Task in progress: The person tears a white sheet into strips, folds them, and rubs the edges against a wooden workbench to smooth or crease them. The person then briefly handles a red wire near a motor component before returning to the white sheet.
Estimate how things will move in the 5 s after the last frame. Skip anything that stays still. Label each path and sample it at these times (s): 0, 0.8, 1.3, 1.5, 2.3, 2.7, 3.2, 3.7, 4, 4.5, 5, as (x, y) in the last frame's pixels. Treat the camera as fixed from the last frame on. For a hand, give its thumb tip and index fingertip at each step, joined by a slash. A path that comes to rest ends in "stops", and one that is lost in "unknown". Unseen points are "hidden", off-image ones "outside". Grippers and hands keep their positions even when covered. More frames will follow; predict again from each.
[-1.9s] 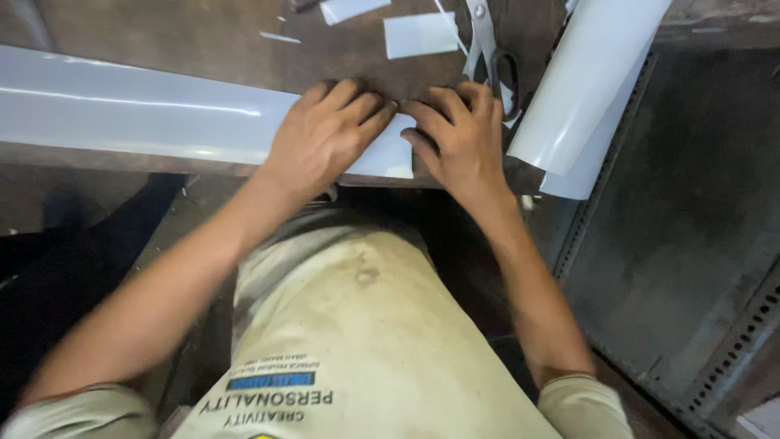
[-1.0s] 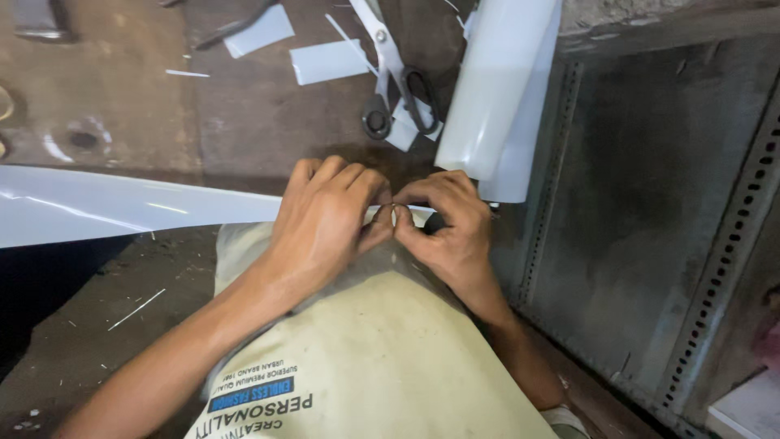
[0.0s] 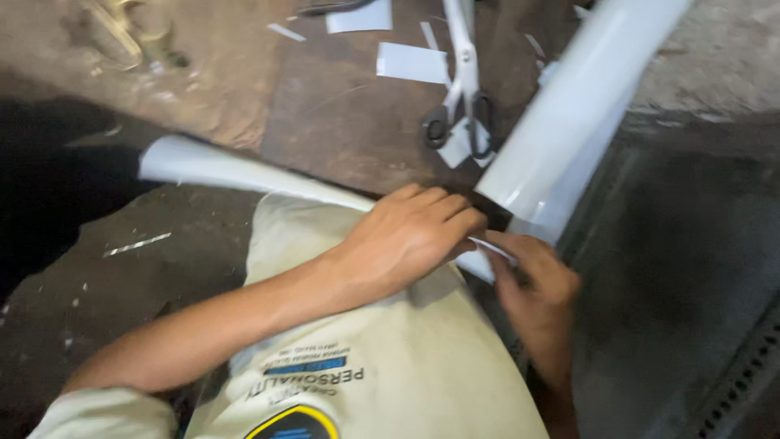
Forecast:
long white plastic strip: (311, 190) (410, 267) (292, 231) (287, 230) (403, 254) (389, 248) (414, 165) (457, 251) (441, 261) (413, 269) (420, 301)
left hand: (451, 246)/(459, 227) (415, 239)/(419, 224) (421, 258)/(420, 236) (416, 259)/(420, 240) (382, 253)/(383, 228) (357, 244)/(360, 214) (369, 221)/(384, 202) (396, 243)/(406, 212) (344, 264)/(360, 204) (362, 261)/(361, 238) (379, 305)/(368, 282)
right hand: (496, 258)/(504, 236) (444, 249)/(448, 232) (442, 248)/(451, 238) (444, 251)/(451, 243) (479, 261)/(488, 252) (502, 267)/(508, 261) (696, 321)/(731, 317) (538, 258)/(543, 241) (512, 274)/(516, 245) (448, 273)/(441, 242) (400, 297)/(408, 277)

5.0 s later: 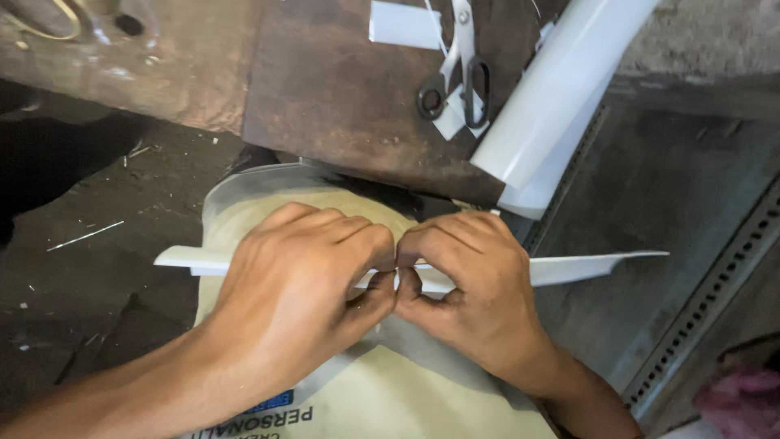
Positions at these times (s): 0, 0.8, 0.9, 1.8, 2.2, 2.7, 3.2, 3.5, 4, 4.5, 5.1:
long white plastic strip: (427, 279) (373, 284) (374, 282) (403, 270) (389, 281) (393, 288) (412, 288) (417, 285) (412, 282) (438, 275) (433, 269)
left hand: (387, 287)/(376, 267) (326, 300)/(323, 272) (323, 303)/(320, 276) (391, 254)/(375, 221) (367, 268)/(365, 247) (381, 273)/(374, 259) (385, 285)/(375, 267) (391, 288)/(388, 249) (384, 281)/(377, 254) (374, 264)/(369, 247) (360, 258)/(365, 242)
right hand: (403, 276)/(413, 257) (506, 280)/(513, 262) (526, 271)/(536, 252) (422, 240)/(422, 217) (401, 268)/(406, 246) (404, 267)/(412, 256) (421, 282)/(447, 260) (423, 269)/(429, 250) (427, 280)/(439, 259) (398, 273)/(406, 248) (395, 255)/(406, 237)

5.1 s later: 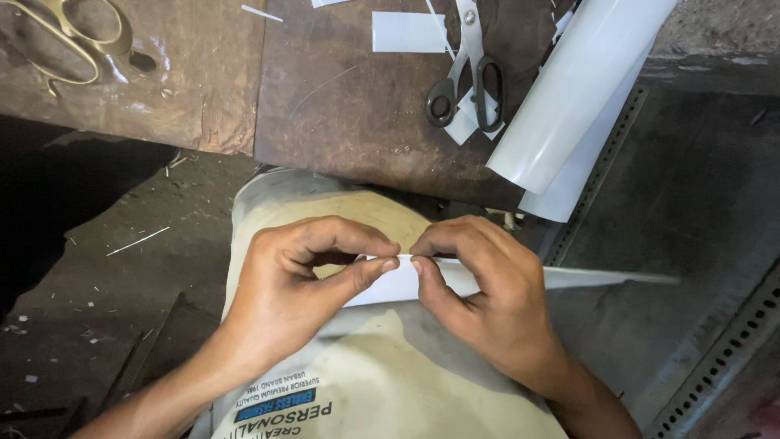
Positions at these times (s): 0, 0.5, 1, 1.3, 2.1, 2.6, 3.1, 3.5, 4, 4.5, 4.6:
long white plastic strip: (456, 278) (441, 271) (525, 251) (431, 273) (454, 260) (305, 247) (308, 266) (294, 281) (414, 293) (554, 322) (542, 312)
left hand: (380, 268)/(385, 252) (382, 280)/(385, 257) (374, 291)/(380, 277) (359, 293)/(369, 277) (380, 281)/(401, 247) (433, 302)/(450, 260) (430, 324)/(448, 282) (424, 342)/(427, 307) (351, 308)/(351, 282) (392, 334)/(397, 301) (403, 332)/(402, 298)
right hand: (416, 264)/(426, 246) (409, 272)/(418, 253) (418, 279)/(428, 263) (441, 271)/(451, 256) (450, 272)/(463, 252) (444, 287)/(459, 265) (443, 308)/(458, 296) (436, 325)/(446, 310) (445, 322)/(456, 308) (403, 320)/(412, 297) (405, 316)/(409, 292)

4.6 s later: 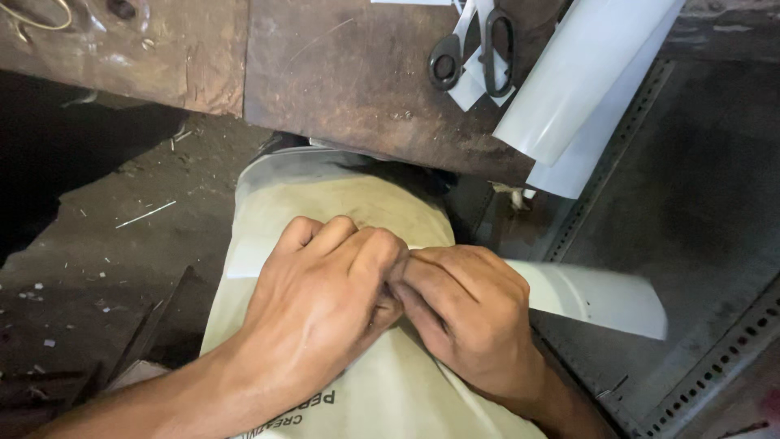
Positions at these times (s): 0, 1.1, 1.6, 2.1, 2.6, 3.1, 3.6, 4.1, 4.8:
long white plastic strip: (542, 287) (493, 257) (461, 249) (434, 240) (349, 346) (390, 371) (415, 371) (390, 281) (350, 133)
left hand: (394, 304)/(393, 267) (189, 185)/(148, 140) (408, 248)/(441, 207) (401, 284)/(421, 255) (385, 379)/(415, 346) (418, 398)/(449, 367) (449, 402)/(483, 371) (439, 410)/(485, 380) (157, 35)/outside
right hand: (397, 287)/(401, 262) (528, 256)/(536, 246) (477, 256)/(489, 241) (433, 268)/(454, 254) (463, 273)/(476, 263) (471, 290)/(485, 281) (471, 286)/(481, 278) (677, 187)/(705, 150) (421, 144)/(410, 124)

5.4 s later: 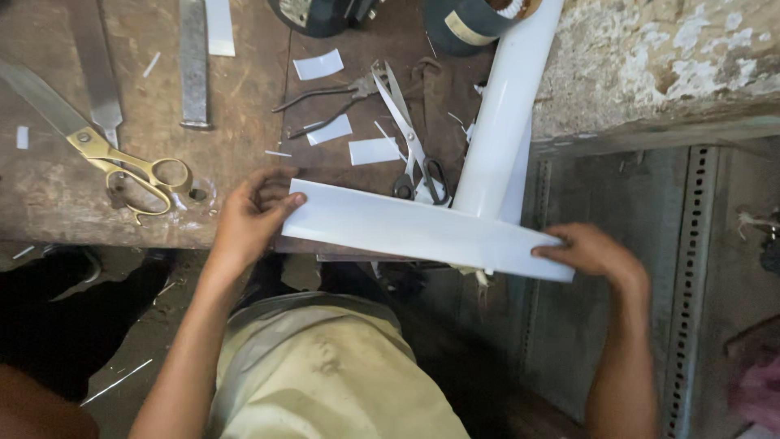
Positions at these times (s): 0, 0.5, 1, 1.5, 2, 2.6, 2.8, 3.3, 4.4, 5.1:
long white plastic strip: (427, 233) (412, 201) (429, 175) (339, 154) (433, 227) (431, 255) (466, 263) (385, 245) (358, 246) (356, 244)
left hand: (306, 196)/(296, 169) (310, 194)/(307, 175) (397, 189)/(342, 104) (304, 148)/(309, 122) (355, 226)/(360, 192) (355, 231)/(356, 194) (349, 229)/(348, 195) (327, 222)/(335, 204) (315, 224)/(327, 212) (314, 231)/(325, 216)
right hand: (535, 251)/(539, 240) (533, 176)/(520, 144) (405, 85)/(409, 37) (536, 194)/(543, 173) (601, 233)/(630, 209) (420, 241)/(419, 222) (377, 230)/(372, 215) (363, 225)/(360, 208) (357, 231)/(351, 226) (358, 234)/(348, 230)

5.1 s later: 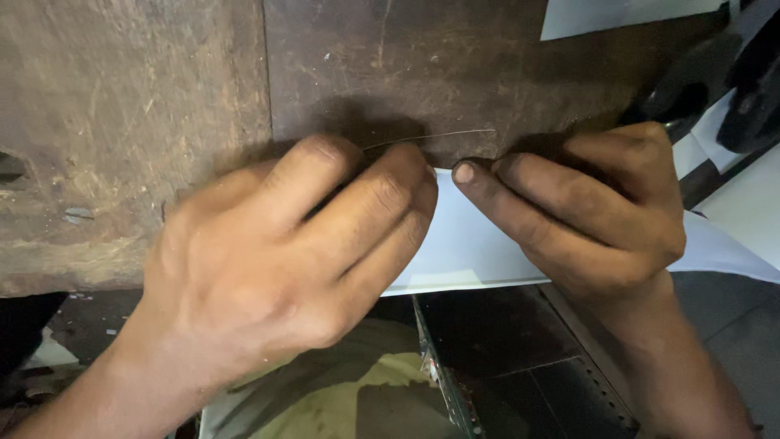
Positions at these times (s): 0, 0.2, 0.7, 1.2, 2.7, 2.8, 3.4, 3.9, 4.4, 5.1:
long white plastic strip: (487, 250) (488, 249) (488, 248) (493, 246) (486, 261) (481, 260) (475, 264) (489, 272) (466, 262) (442, 252)
left hand: (382, 218)/(418, 174) (383, 213)/(419, 173) (356, 206)/(389, 159) (385, 226)/(405, 178) (383, 234)/(418, 188) (382, 230)/(414, 187) (395, 232)/(424, 189) (384, 220)/(397, 201) (376, 231)/(404, 189) (348, 236)/(386, 183)
right hand: (482, 188)/(461, 180) (475, 203)/(462, 183) (486, 202)/(464, 174) (497, 182)/(482, 169) (480, 194)/(481, 185) (484, 189)/(483, 185) (478, 199)/(482, 184) (484, 202)/(486, 203) (473, 198)/(477, 182) (459, 196)/(461, 175)

